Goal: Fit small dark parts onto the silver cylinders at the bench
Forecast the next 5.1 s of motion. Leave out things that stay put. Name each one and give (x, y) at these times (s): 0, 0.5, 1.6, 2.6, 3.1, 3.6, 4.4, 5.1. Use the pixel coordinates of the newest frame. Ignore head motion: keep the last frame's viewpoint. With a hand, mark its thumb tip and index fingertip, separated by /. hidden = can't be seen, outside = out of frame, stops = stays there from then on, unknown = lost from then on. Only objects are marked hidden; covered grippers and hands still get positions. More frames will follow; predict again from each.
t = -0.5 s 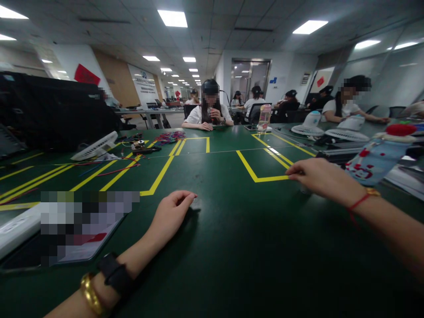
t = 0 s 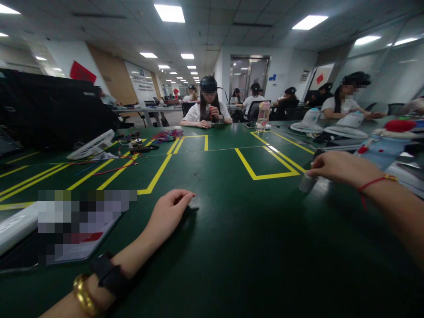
silver metal cylinder: (307, 183) (305, 183) (231, 213) (268, 186) hidden hidden (311, 183) (284, 179)
small dark ring-shaped part: hidden hidden (232, 207) (227, 220) (227, 220) hidden hidden hidden
left hand: (193, 194)/(194, 197) (193, 195)/(195, 197) (230, 205)/(235, 206) (201, 196)/(205, 197) (196, 192)/(198, 195) (196, 193)/(199, 197) stops
right hand: (308, 172)/(313, 173) (308, 179)/(310, 171) (230, 227)/(227, 206) (267, 193)/(267, 183) (281, 181)/(287, 168) (282, 170)/(280, 171) unknown

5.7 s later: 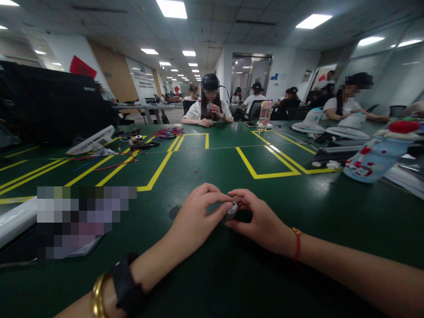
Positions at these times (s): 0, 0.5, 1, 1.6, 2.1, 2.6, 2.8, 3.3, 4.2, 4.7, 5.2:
silver metal cylinder: (231, 212) (241, 209) (309, 181) (310, 183) (310, 184) (310, 184) (310, 184) (229, 220) (237, 212) (260, 193) hidden
small dark ring-shaped part: (233, 205) (232, 216) (230, 219) (282, 190) (313, 172) (313, 173) hidden hidden (228, 201) (229, 220) (229, 220)
left hand: (228, 203)/(232, 202) (229, 218)/(232, 214) (194, 189)/(195, 191) (196, 192)/(198, 196) (196, 192)/(198, 196) (197, 193)/(198, 197) (196, 193)/(198, 197) (198, 193)/(199, 198) (227, 201)/(228, 202) (214, 204)/(215, 201) (200, 194)/(201, 197)
right hand: (231, 227)/(228, 195) (241, 220)/(237, 205) (304, 184)/(306, 173) (287, 169)/(284, 171) (312, 170)/(317, 173) (309, 170)/(320, 172) (305, 175)/(314, 172) (233, 222)/(224, 212) (236, 223)/(234, 208) (259, 202)/(258, 191) (276, 189)/(279, 172)

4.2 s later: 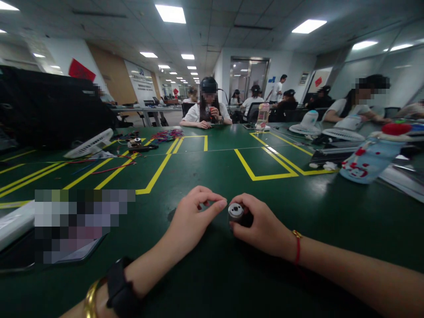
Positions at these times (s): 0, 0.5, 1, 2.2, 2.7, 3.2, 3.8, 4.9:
silver metal cylinder: (235, 214) (257, 195) hidden (304, 187) (304, 187) (304, 187) (242, 206) (249, 204)
small dark ring-shaped part: (227, 203) (228, 222) (228, 222) (307, 176) hidden hidden (244, 196) (227, 221)
left hand: (225, 203)/(227, 204) (212, 206)/(214, 203) (199, 196)/(199, 200) (199, 198)/(199, 202) (199, 198)/(199, 202) (199, 198)/(200, 203) (200, 198)/(200, 203) (228, 222)/(228, 212)
right hand: (234, 225)/(232, 210) (257, 204)/(256, 192) (274, 191)/(277, 174) (309, 174)/(315, 174) unknown

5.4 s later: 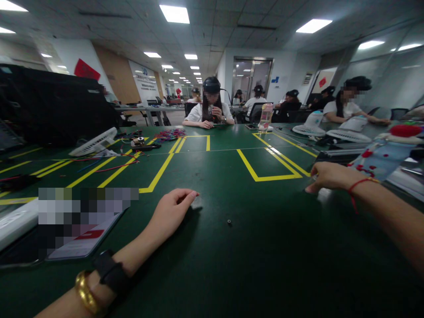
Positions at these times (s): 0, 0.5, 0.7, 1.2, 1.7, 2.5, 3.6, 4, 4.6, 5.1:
silver metal cylinder: (290, 193) (315, 185) (315, 185) (315, 185) (315, 185) (238, 212) (260, 198) (289, 191) (323, 184) (323, 184)
small dark ring-shaped part: (229, 222) hidden hidden hidden hidden (241, 201) (230, 223) (230, 223) hidden hidden
left hand: (197, 191)/(199, 195) (198, 193)/(200, 197) (198, 193)/(200, 196) (198, 194)/(199, 197) (198, 194)/(200, 197) (199, 194)/(200, 198) (220, 207)/(223, 203) (198, 194)/(199, 191) stops
right hand: (308, 185)/(313, 174) (240, 210)/(235, 215) (292, 169)/(287, 165) (321, 173)/(315, 169) (319, 172)/(314, 169) (245, 215)/(234, 200) (259, 204)/(254, 193) (315, 185)/(323, 180) (275, 180)/(267, 178) (324, 170)/(319, 165)

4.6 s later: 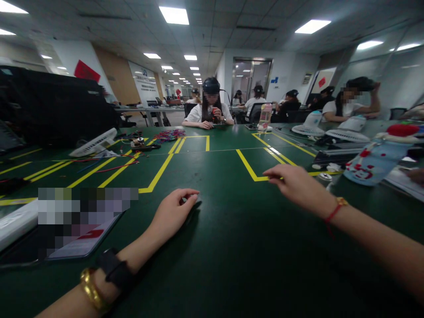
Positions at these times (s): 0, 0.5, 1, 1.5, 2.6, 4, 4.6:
silver metal cylinder: (321, 182) (321, 182) (321, 182) (311, 181) (238, 215) (326, 182) (326, 182)
left hand: (197, 194)/(199, 193) (196, 195)/(198, 194) (197, 195)/(198, 195) (197, 195)/(199, 195) (226, 208)/(228, 206) (195, 194)/(198, 195) (196, 193)/(198, 197)
right hand: (273, 179)/(265, 177) (322, 169)/(317, 165) (323, 173)/(320, 167) (311, 177)/(312, 175) (237, 229)/(236, 214) (239, 213)/(233, 217) (328, 169)/(330, 172)

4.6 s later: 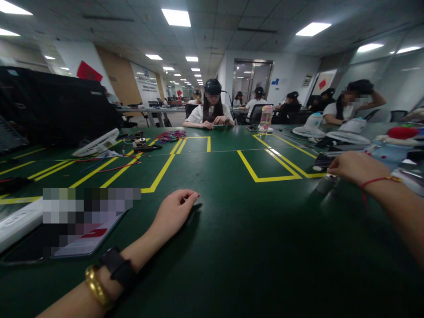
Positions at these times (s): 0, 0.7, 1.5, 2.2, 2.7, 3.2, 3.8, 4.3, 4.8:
silver metal cylinder: (327, 184) (327, 184) (301, 181) (291, 178) (307, 178) (318, 177) stops

